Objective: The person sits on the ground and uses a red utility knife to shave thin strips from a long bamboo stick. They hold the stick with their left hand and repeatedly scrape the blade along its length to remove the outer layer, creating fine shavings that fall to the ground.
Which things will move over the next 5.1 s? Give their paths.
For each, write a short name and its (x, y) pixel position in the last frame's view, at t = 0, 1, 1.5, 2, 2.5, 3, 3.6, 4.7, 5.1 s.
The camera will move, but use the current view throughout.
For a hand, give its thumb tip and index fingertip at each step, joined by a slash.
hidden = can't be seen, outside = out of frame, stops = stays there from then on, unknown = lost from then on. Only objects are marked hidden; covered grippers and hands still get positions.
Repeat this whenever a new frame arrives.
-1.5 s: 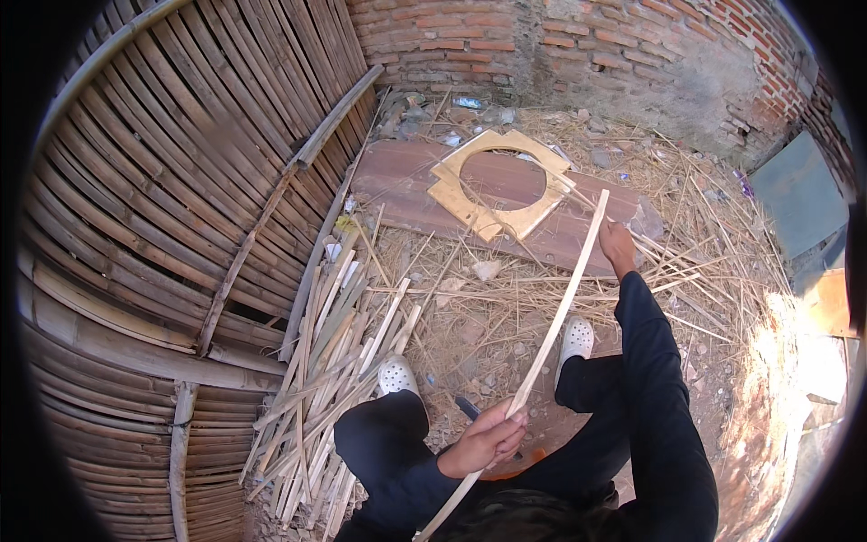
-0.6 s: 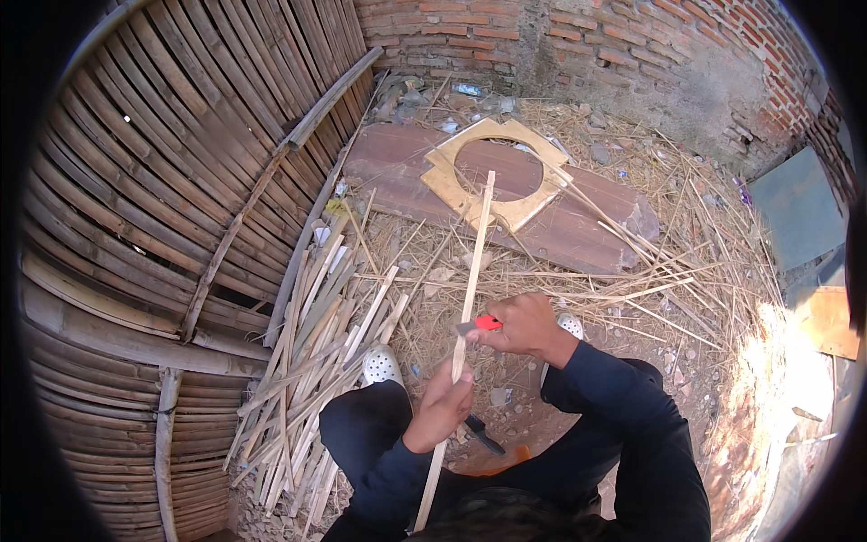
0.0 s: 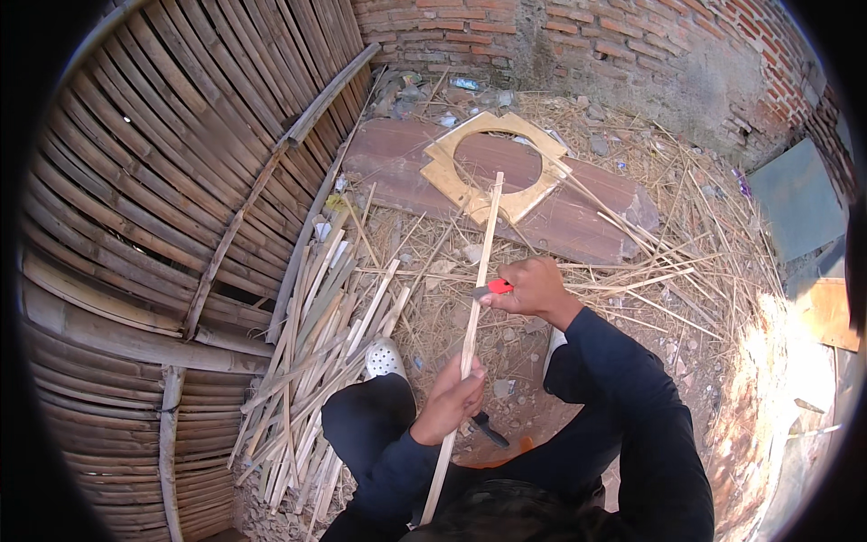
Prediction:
long bamboo strip: (469, 350) (500, 376) (484, 344) (480, 348) (499, 365) (476, 368) (493, 374) (472, 374) (492, 379)
red utility knife: (499, 287) (565, 219) (556, 255) (508, 296) (547, 217) (518, 248) (546, 233) (502, 287) (580, 208)
left hand: (481, 369)/(481, 370) (509, 410)/(507, 411) (478, 379)/(496, 384) (489, 401)/(488, 381) (494, 427)/(496, 410) (473, 426)/(470, 406) (473, 433)/(466, 403) (467, 438)/(461, 409) (476, 452)/(479, 423)
right hand: (481, 306)/(514, 293) (561, 207)/(578, 222) (534, 262)/(557, 267) (489, 322)/(521, 293) (519, 229)/(542, 233) (491, 270)/(516, 265) (512, 254)/(540, 254) (497, 286)/(522, 281) (571, 211)/(582, 233)

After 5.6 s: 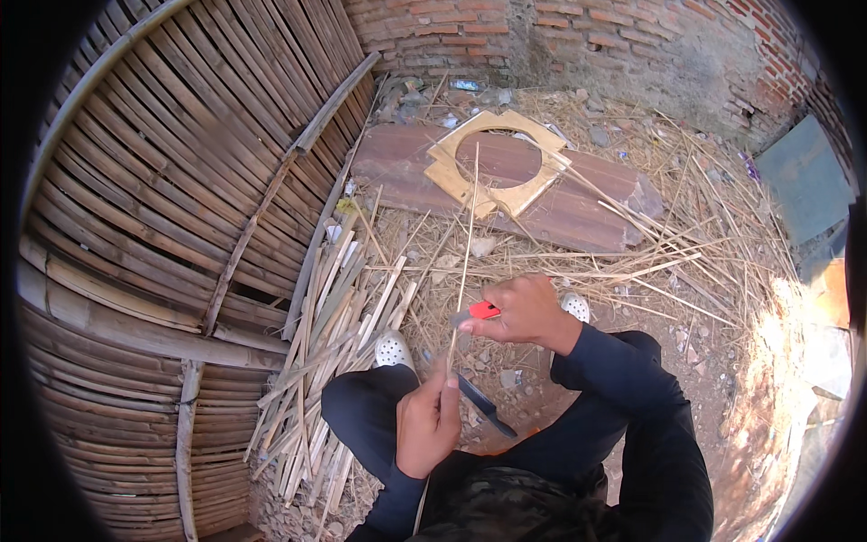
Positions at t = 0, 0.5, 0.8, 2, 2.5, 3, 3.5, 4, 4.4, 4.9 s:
long bamboo strip: (454, 341) (459, 348) (444, 341) (451, 352) (456, 346) (477, 372) (456, 353) (455, 330) (464, 338) (490, 354)
red utility knife: (482, 310) (487, 272) (469, 337) (471, 326) (496, 252) (538, 217) (528, 260) (480, 333) (500, 263) (543, 208)
left hand: (454, 382)/(451, 358) (453, 389)/(447, 359) (441, 376)/(435, 351) (445, 393)/(441, 365) (450, 397)/(447, 369) (461, 430)/(461, 400) (444, 401)/(466, 389) (441, 376)/(459, 383) (449, 388)/(466, 399) (459, 421)/(476, 435)
right hand: (463, 338)/(498, 316) (469, 295)/(502, 284) (453, 358)/(483, 332) (459, 328)/(491, 311) (478, 264)/(507, 255) (522, 214)/(544, 225) (508, 276)/(533, 270) (467, 350)/(500, 324) (483, 277)/(518, 261) (520, 220)/(547, 214)

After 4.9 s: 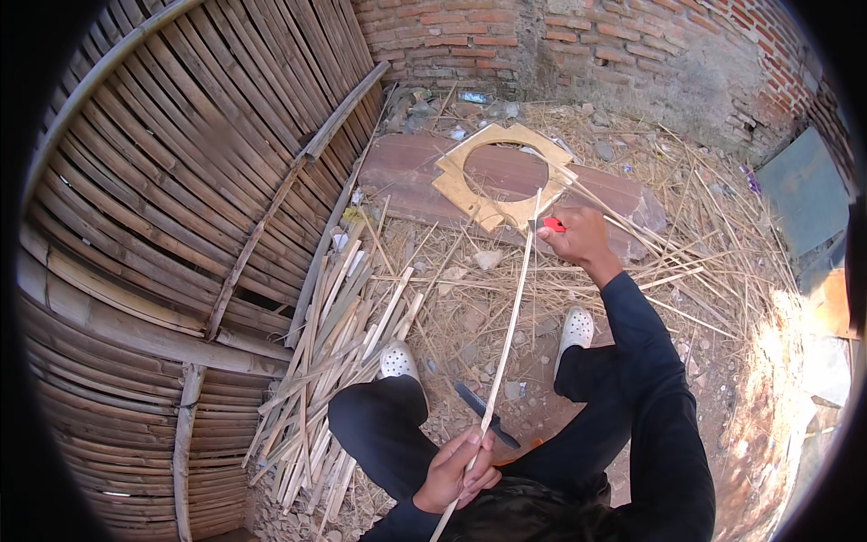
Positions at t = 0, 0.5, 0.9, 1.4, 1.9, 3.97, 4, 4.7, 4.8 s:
long bamboo strip: (501, 366) (469, 376) (462, 350) (475, 361) (476, 362) (474, 360) (474, 360) (457, 350) (456, 357)
red utility knife: (551, 224) (591, 199) (491, 340) (517, 250) (520, 241) (502, 285) (502, 288) (477, 358) (483, 330)
left hand: (471, 432)/(488, 445) (452, 434)/(469, 445) (450, 392)/(469, 402) (466, 403)/(476, 412) (465, 409)/(469, 412) (468, 431)/(466, 425) (468, 431)/(466, 426) (446, 399)/(466, 405) (450, 401)/(466, 407)
right hand: (529, 234)/(555, 229) (580, 188)/(594, 222) (476, 350)/(505, 329) (492, 270)/(522, 272) (491, 265)/(522, 267) (487, 280)/(511, 277) (487, 279)/(511, 277) (465, 369)/(494, 341) (468, 341)/(499, 320)

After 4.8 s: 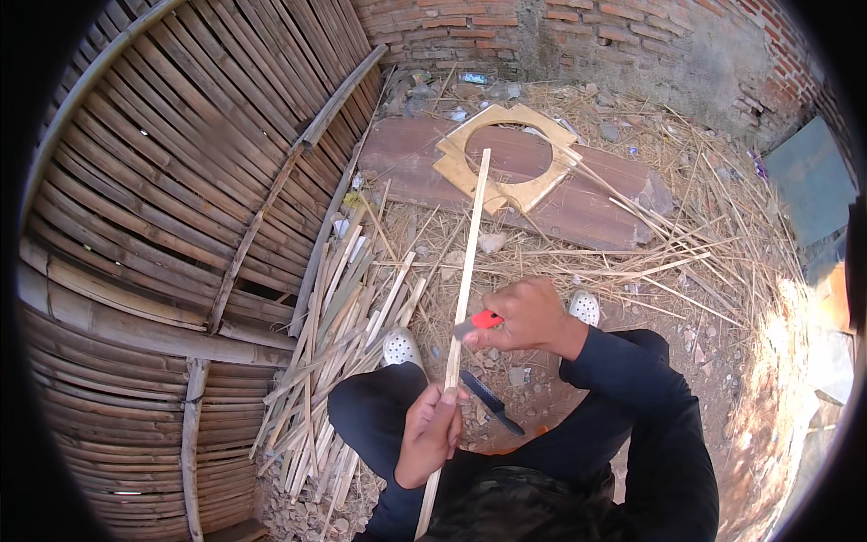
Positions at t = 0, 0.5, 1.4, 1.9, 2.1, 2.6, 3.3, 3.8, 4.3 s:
long bamboo strip: (455, 348) (457, 345) (476, 345) (495, 358) (549, 378) (482, 349) (454, 346) stops
red utility knife: (484, 320) (490, 299) (522, 241) (556, 203) (618, 173) (531, 240) (492, 321) (488, 302) (484, 325)
left hand: (449, 394)/(466, 400) (456, 396)/(469, 399) (452, 407)/(471, 416) (466, 446)/(483, 457) (480, 471)/(496, 480) (458, 429)/(476, 438) (447, 407)/(463, 412) (450, 396)/(462, 399) (446, 404)/(460, 405)
right hand: (468, 331)/(501, 308) (474, 307)/(511, 291) (494, 268)/(532, 257) (545, 198)/(568, 205) (606, 157)/(614, 190) (513, 251)/(540, 249) (478, 335)/(511, 312) (469, 330)/(506, 296) (467, 338)/(501, 312)

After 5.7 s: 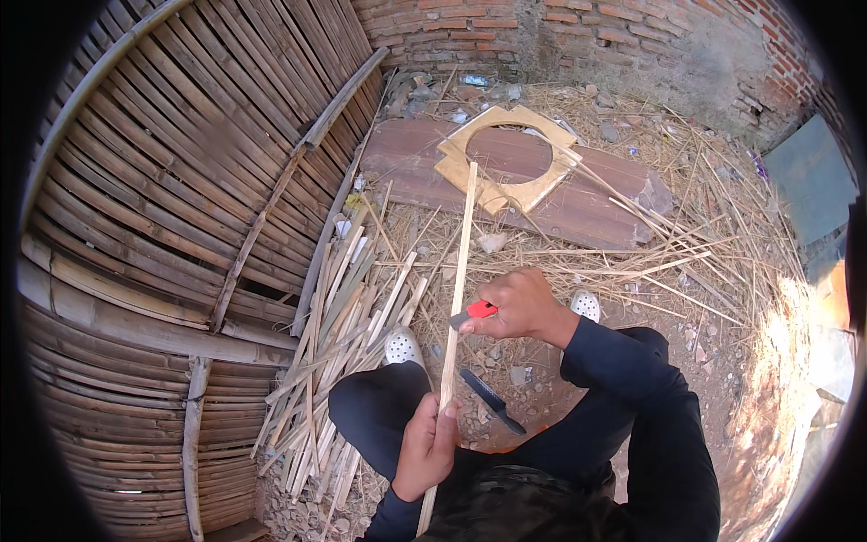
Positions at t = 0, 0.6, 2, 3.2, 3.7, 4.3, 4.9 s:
long bamboo strip: (451, 351) (453, 349) (435, 342) (460, 356) (443, 352) (455, 354) (458, 350)
red utility knife: (480, 310) (488, 288) (497, 277) (498, 247) (479, 290) (486, 296) (492, 275)
left hand: (452, 409)/(459, 408) (452, 411)/(461, 411) (436, 404)/(448, 404) (451, 423)/(452, 414) (445, 409)/(437, 377) (452, 425)/(447, 398) (448, 423)/(443, 395)
right hand: (462, 321)/(492, 303) (470, 312)/(505, 287) (479, 292)/(504, 280) (473, 274)/(505, 269) (462, 309)/(497, 289) (470, 306)/(501, 296) (473, 285)/(503, 281)

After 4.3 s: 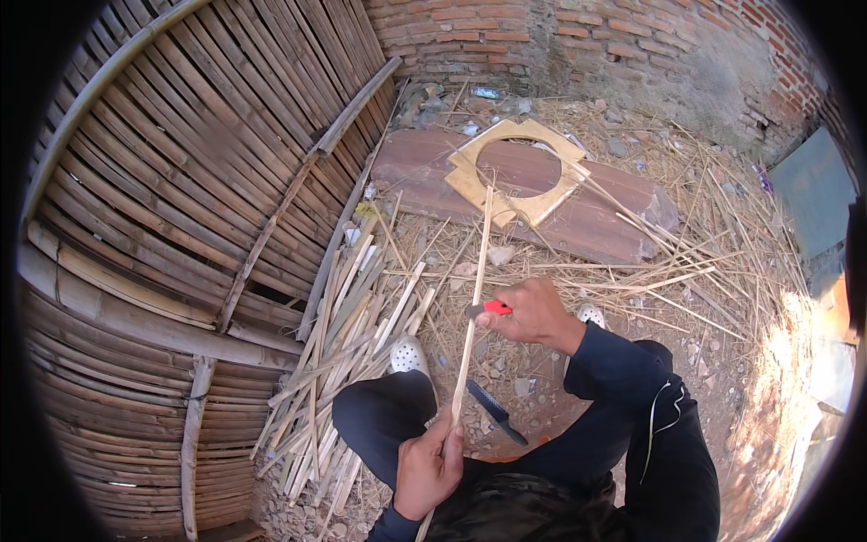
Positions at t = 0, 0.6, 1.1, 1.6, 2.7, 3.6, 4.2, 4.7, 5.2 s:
long bamboo strip: (465, 363) (468, 359) (460, 360) (461, 363) (480, 382) (485, 350) (445, 362) (351, 262) (343, 221)
red utility knife: (496, 308) (503, 287) (486, 306) (489, 303) (525, 243) (548, 226) (599, 197) (574, 213) (542, 233)
left hand: (459, 432)/(455, 406) (455, 430)/(451, 402) (449, 417)/(445, 390) (453, 422)/(451, 395) (462, 449)/(463, 425) (464, 431)/(463, 401) (437, 447)/(436, 423) (336, 186)/(353, 169) (354, 201)/(354, 184)
right hand: (480, 317)/(511, 308) (484, 297)/(512, 294) (464, 337)/(497, 324) (478, 307)/(511, 293) (504, 264)/(530, 263) (531, 229)/(556, 239) (587, 190)/(599, 219) (554, 208)/(573, 232) (523, 233)/(513, 241)

